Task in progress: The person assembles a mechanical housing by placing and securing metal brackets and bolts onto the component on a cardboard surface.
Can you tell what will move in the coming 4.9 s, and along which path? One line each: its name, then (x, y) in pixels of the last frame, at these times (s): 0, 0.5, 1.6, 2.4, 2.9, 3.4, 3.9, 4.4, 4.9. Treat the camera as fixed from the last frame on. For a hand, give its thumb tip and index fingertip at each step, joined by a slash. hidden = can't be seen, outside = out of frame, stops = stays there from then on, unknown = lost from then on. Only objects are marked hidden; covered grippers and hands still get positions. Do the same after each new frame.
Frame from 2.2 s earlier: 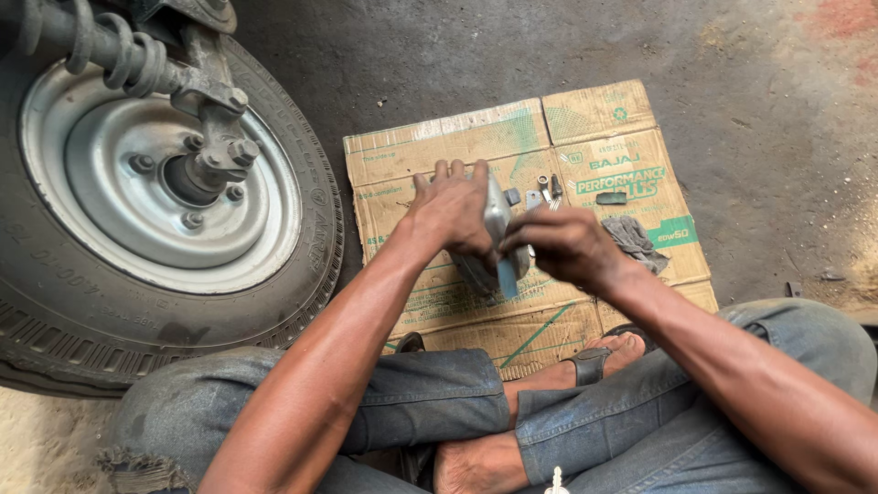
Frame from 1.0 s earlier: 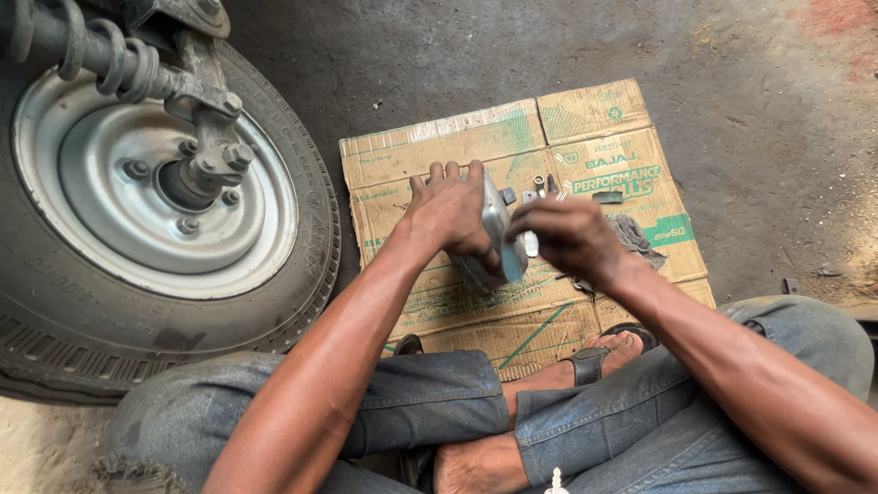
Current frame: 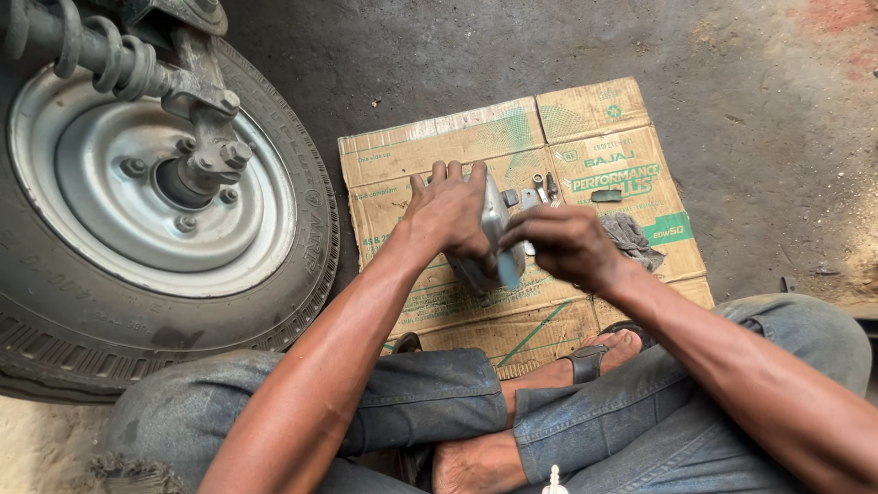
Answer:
blue sandpaper strip: (508, 266) (501, 274) (502, 247) (491, 186) (498, 192) (496, 183) (498, 206) (492, 190) (499, 208)
left hand: (489, 274)/(472, 170) (490, 272)/(470, 170) (488, 276)/(471, 170) (506, 246)/(447, 173) (509, 253)/(451, 168) (504, 248)/(450, 174) (500, 253)/(448, 170) (498, 251)/(449, 176) (494, 250)/(439, 176)
right hand: (535, 236)/(507, 244) (533, 244)/(502, 248) (518, 222)/(505, 224) (510, 210)/(511, 204) (515, 213)/(515, 207) (511, 207)/(511, 202) (511, 217)/(512, 211) stops

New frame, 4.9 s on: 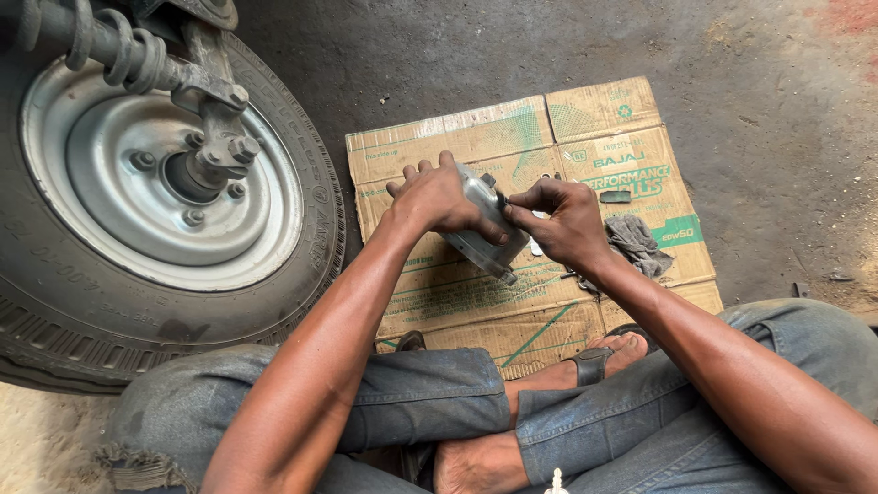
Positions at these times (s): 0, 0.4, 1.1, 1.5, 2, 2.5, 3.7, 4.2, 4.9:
gray metal housing cover: (484, 225) (480, 226) (483, 224) (486, 220) (486, 220) (487, 223) (466, 223) stops
blue sandpaper strip: (502, 202) (516, 187) (512, 184) (518, 188) (521, 186) (530, 186) (490, 213) (483, 198) (486, 194)
left hand: (497, 244)/(443, 169) (492, 245)/(439, 171) (508, 247)/(435, 171) (517, 237)/(434, 170) (519, 231)/(435, 176) (520, 239)/(440, 173) (461, 256)/(447, 155) (468, 254)/(447, 160) (466, 248)/(447, 162)
right hand: (511, 210)/(513, 203) (534, 199)/(531, 194) (513, 201)/(512, 205) (519, 204)/(519, 210) (518, 198)/(537, 178) (533, 197)/(540, 182) (498, 232)/(497, 219) (495, 220)/(494, 215) (497, 218)/(496, 214)

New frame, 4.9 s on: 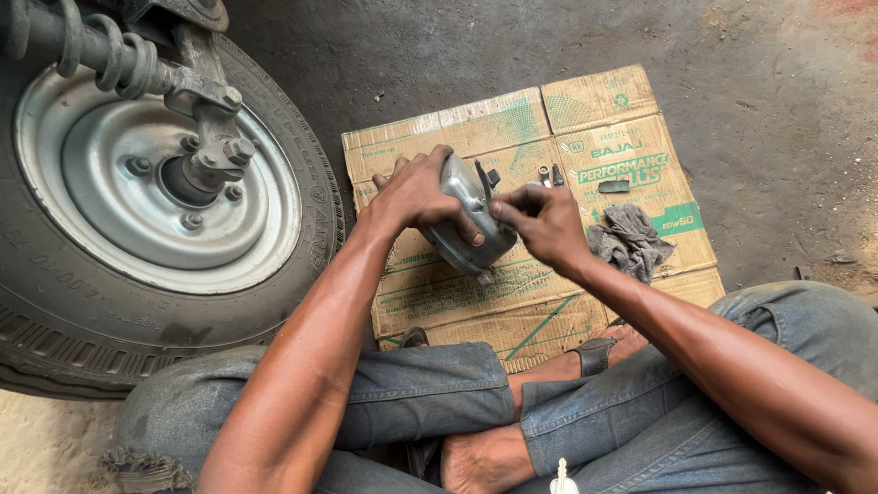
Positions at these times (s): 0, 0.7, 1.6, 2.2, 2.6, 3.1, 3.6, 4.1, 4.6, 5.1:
blue sandpaper strip: (484, 185) (498, 190) (504, 223) (505, 219) (504, 199) (504, 195) (511, 215) (517, 207) (507, 213) (489, 212)
right hand: (497, 208)/(496, 205) (505, 212)/(506, 211) (512, 226)/(513, 225) (512, 227)/(514, 227) (519, 220)/(520, 221) (516, 216)/(514, 210) (513, 225)/(510, 215) (515, 211)/(523, 206) (511, 216)/(510, 209) (540, 253)/(502, 208)

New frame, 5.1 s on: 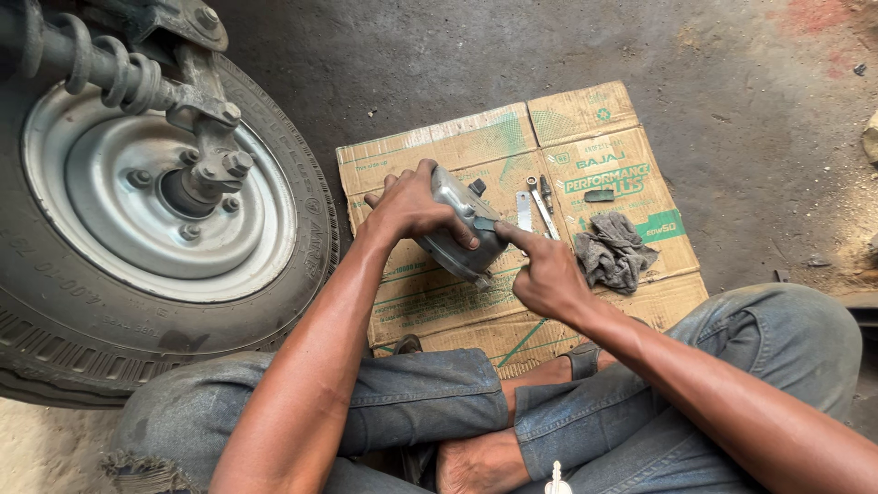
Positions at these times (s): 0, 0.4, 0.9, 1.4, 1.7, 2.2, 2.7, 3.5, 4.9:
blue sandpaper strip: (484, 224) (489, 220) (497, 216) (508, 220) (507, 219) (485, 227) (500, 241) (503, 255) (515, 214)
left hand: (463, 245)/(431, 175) (470, 236)/(430, 178) (482, 234)/(433, 178) (481, 237)/(435, 182) (479, 242)/(430, 179) (476, 246)/(432, 176) (474, 249)/(434, 175) (466, 276)/(458, 172) (482, 236)/(451, 162)
right hand: (533, 263)/(496, 220) (518, 280)/(505, 206) (529, 282)/(520, 217) (522, 271)/(521, 216) (528, 274)/(513, 226) (513, 289)/(503, 225) (529, 280)/(516, 251) (527, 277)/(509, 243) (518, 209)/(516, 203)

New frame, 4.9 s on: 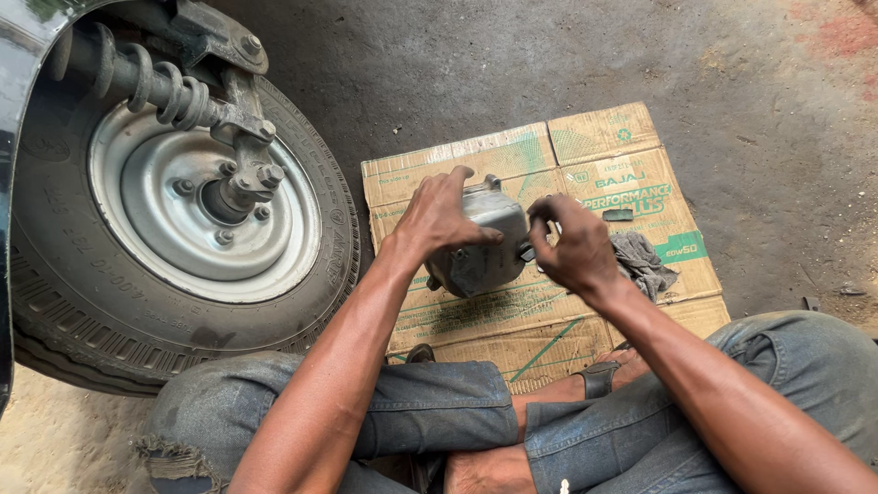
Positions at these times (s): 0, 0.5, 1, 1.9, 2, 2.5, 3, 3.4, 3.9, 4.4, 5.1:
gray metal housing cover: (481, 242) (497, 232) (499, 234) (504, 228) (504, 228) (500, 231) (504, 234) (504, 233) (505, 235) (502, 228) (504, 222)
blue sandpaper strip: (531, 224) (552, 185) (523, 208) (532, 210) (529, 211) (522, 212) (515, 213) (515, 210) (516, 209) hidden hidden
left hand: (497, 244)/(469, 173) (511, 253)/(476, 190) (514, 232)/(499, 185) (502, 183)/(500, 163) (503, 184)/(499, 165) (502, 189)/(497, 177) (510, 200)/(508, 188) (506, 193)/(504, 178) (505, 194)/(506, 179) (499, 189)/(498, 180) (499, 183)/(495, 175)
right hand: (533, 218)/(532, 213) (560, 194)/(556, 184) (537, 208)/(525, 197) (526, 223)/(538, 195) (528, 220)/(533, 192) (504, 244)/(531, 192) (512, 231)/(534, 195) (511, 225)/(532, 190) (514, 220)/(529, 191) (510, 224)/(534, 186) (505, 249)/(523, 206)

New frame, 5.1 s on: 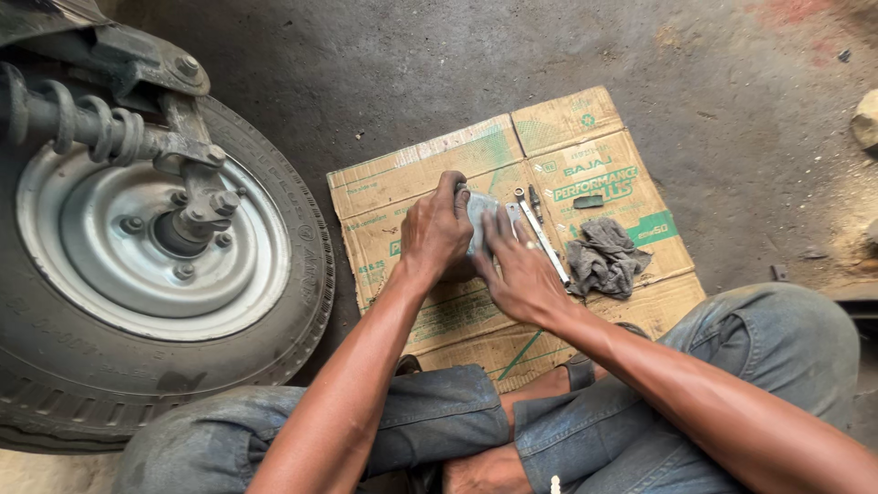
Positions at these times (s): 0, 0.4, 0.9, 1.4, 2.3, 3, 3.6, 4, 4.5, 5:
blue sandpaper strip: hidden (490, 230) (485, 231) (479, 207) (482, 203) (479, 245) (482, 249) (480, 245) (483, 236) (504, 275)
right hand: (480, 257)/(495, 211) (471, 234)/(503, 183) (495, 216)/(492, 237) (491, 203)/(496, 207) (492, 193)/(499, 205) (488, 231)/(495, 239) (489, 233)/(498, 239) (490, 234)/(497, 244) (492, 226)/(504, 231) (497, 251)/(501, 242)

